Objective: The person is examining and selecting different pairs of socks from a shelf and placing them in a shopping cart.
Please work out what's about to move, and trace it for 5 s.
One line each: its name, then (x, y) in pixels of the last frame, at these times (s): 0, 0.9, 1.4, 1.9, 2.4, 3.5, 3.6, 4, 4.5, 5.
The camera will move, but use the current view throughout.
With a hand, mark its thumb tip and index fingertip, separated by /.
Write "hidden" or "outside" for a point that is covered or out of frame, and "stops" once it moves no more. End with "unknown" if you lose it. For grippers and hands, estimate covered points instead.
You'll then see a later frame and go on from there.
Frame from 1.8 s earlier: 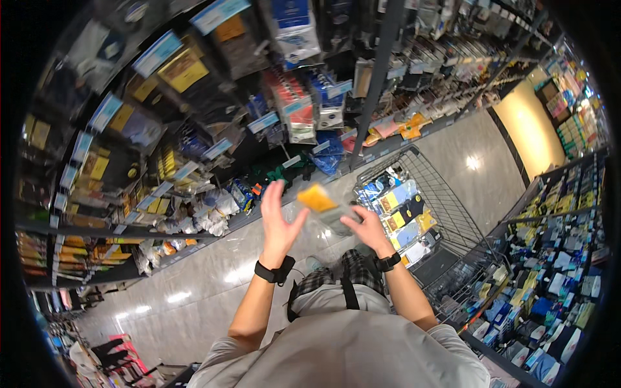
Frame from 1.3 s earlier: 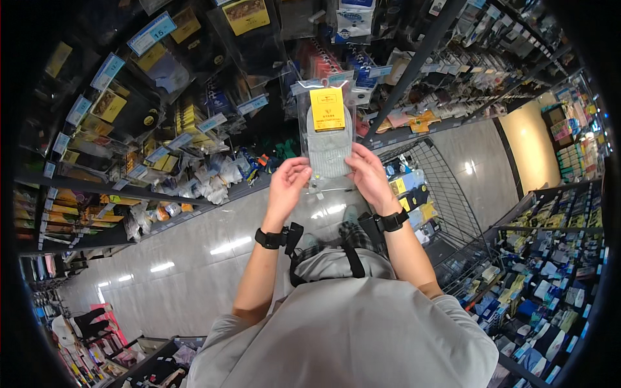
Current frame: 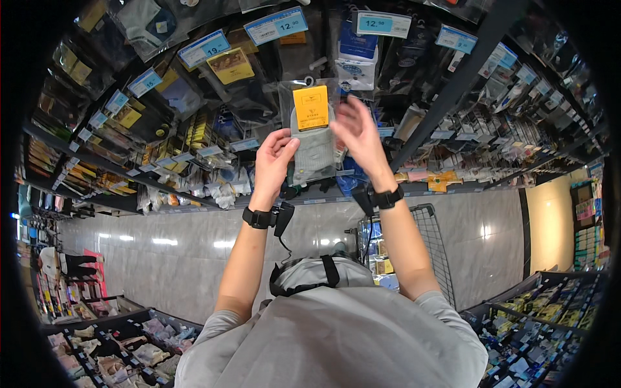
gray sock pack with orange-yellow label: (312, 131) (310, 108) (303, 79) (300, 75) (298, 79) (299, 70) stops
left hand: (296, 143)/(292, 133) (295, 136)/(290, 126) (294, 105)/(290, 97) (292, 101)/(289, 95) (294, 109)/(287, 99) (322, 242)/(325, 234) (335, 252)/(338, 241) (375, 274)/(376, 269) (372, 257)/(366, 251) (374, 262)/(369, 261)
right hand: (335, 124)/(342, 103) (316, 59)/(318, 51) (316, 77)/(316, 69) (314, 71)/(316, 63) (314, 83)/(316, 72) (338, 264)/(341, 259) (342, 268)/(344, 262) (379, 281)/(376, 277) (375, 279)/(373, 279) (378, 271)/(375, 270)

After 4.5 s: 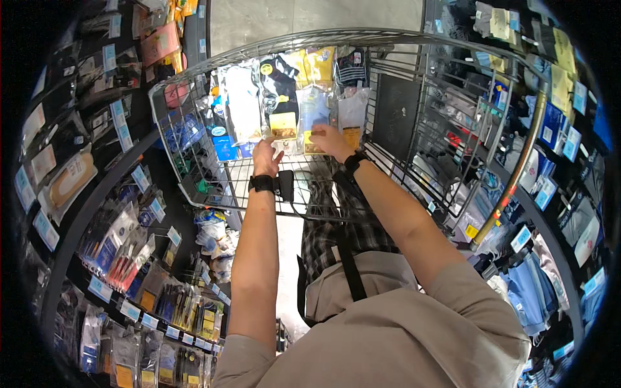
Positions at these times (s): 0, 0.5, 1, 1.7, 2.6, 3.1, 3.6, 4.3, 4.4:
navy sock pack with yellow label: (280, 99) (281, 102) (268, 149) (237, 334) (204, 357) (192, 362) (181, 370) (172, 364) (172, 364)
left hand: (274, 136)/(268, 136) (283, 133)/(282, 135) (257, 191)/(243, 180) (234, 330)/(229, 333) (220, 342)/(215, 337) (205, 348)/(202, 345) (189, 361)/(186, 358) (183, 352)/(177, 348) (184, 352)/(177, 348)
right hand: (310, 137)/(314, 129) (296, 133)/(296, 129) (299, 170)/(295, 156) (250, 304)/(235, 302) (202, 342)/(191, 335) (186, 345)/(180, 340) (174, 359)/(166, 354) (170, 350)/(162, 347) (170, 351)/(160, 348)

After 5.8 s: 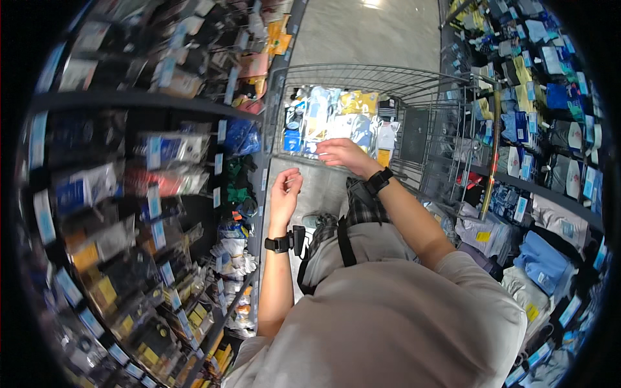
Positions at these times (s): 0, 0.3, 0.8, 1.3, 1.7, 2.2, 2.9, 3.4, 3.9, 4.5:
light blue sock pack with yellow label: (318, 114) (318, 114) (316, 116) (318, 114) (310, 111) (282, 243) (202, 317) (182, 317) (160, 331) (153, 330)
left hand: (300, 177)/(298, 171) (318, 133)/(315, 132) (315, 129)/(298, 130) (310, 131)/(295, 132) (305, 147)/(299, 143) (283, 261)/(276, 256) (233, 315)/(227, 308) (207, 316)/(205, 308) (178, 330)/(177, 321) (170, 329)/(168, 320)
right hand: (323, 149)/(317, 149) (355, 129)/(352, 131) (325, 139)/(327, 134) (326, 130)/(323, 130) (326, 138)/(319, 135) (292, 235)/(281, 229) (203, 309)/(200, 304) (182, 309)/(179, 303) (157, 326)/(154, 321) (150, 327)/(146, 320)

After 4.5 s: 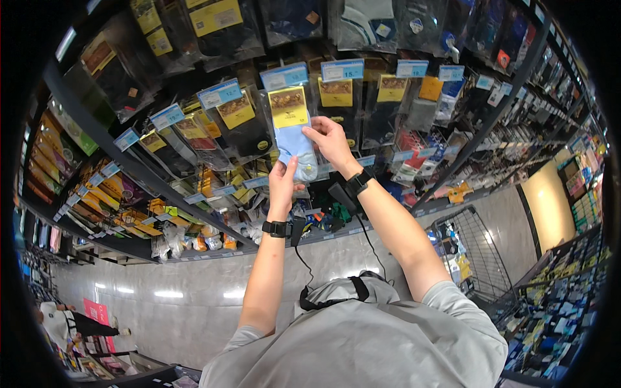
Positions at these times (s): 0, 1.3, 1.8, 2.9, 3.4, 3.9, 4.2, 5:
light blue sock pack with yellow label: (293, 131) (306, 123) stops
black and turquoise sock pack with bright blue label: (435, 234) (435, 234) (435, 234) (435, 234) (435, 234) (448, 231) (460, 233) (491, 200)
metal wire shopping cart: (466, 260) (474, 285) (484, 284) (500, 259) (513, 245) (505, 240) stops
left hand: (295, 157)/(298, 156) (423, 277)/(420, 271) (447, 289)/(455, 271) (478, 268)/(485, 257) (493, 246)/(490, 244) (461, 224)/(455, 220) (470, 224)/(467, 222) (483, 197)/(480, 198)
right hand: (305, 129)/(306, 124) (439, 319)/(455, 313) (446, 314)/(448, 311) (476, 294)/(483, 295) (480, 248)/(477, 251) (469, 227)/(468, 230) (479, 226)/(476, 230) (505, 205)/(506, 206)

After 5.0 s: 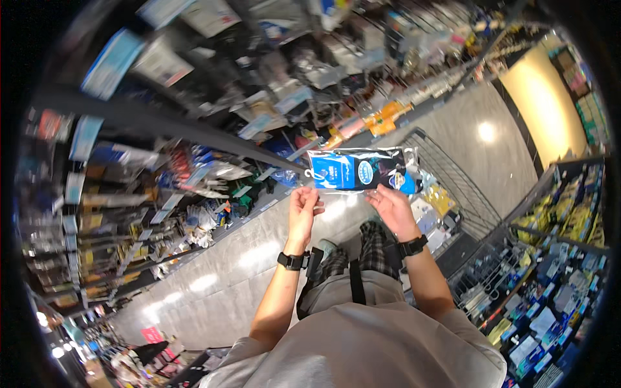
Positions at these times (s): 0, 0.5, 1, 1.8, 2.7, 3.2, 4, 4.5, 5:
black and turquoise sock pack with bright blue label: (361, 171) (252, 217) (205, 221) (197, 195) (164, 158) (141, 142) (147, 130) stops
left hand: (313, 192)/(313, 191) (237, 235)/(232, 219) (185, 224)/(188, 219) (191, 207)/(183, 196) (161, 169)/(153, 162) (135, 149)/(129, 141) (184, 155)/(175, 151) (316, 198)/(313, 190) (387, 196)/(385, 192)
right hand: (381, 186)/(379, 190) (284, 231)/(277, 231) (261, 221)/(260, 203) (241, 199)/(239, 190) (194, 175)/(195, 138) (166, 157)/(169, 120) (222, 192)/(220, 169) (359, 208)/(358, 201) (424, 200)/(421, 200)

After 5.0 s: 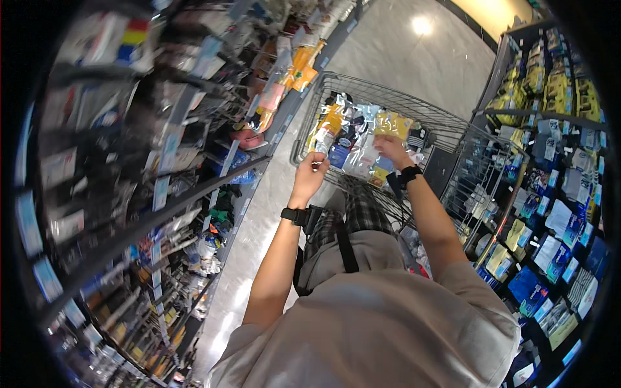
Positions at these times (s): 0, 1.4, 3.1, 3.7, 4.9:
black striped sock pack with dark blue label: (343, 145) (336, 135) (161, 273) (138, 274) (171, 287)
left hand: (327, 162)/(324, 158) (309, 139)/(310, 135) (159, 297)/(155, 289) (137, 297)/(135, 291) (171, 311)/(168, 292)
right hand: (375, 140)/(372, 139) (352, 137)/(347, 133) (156, 283)/(152, 274) (132, 283)/(126, 269) (161, 305)/(159, 296)

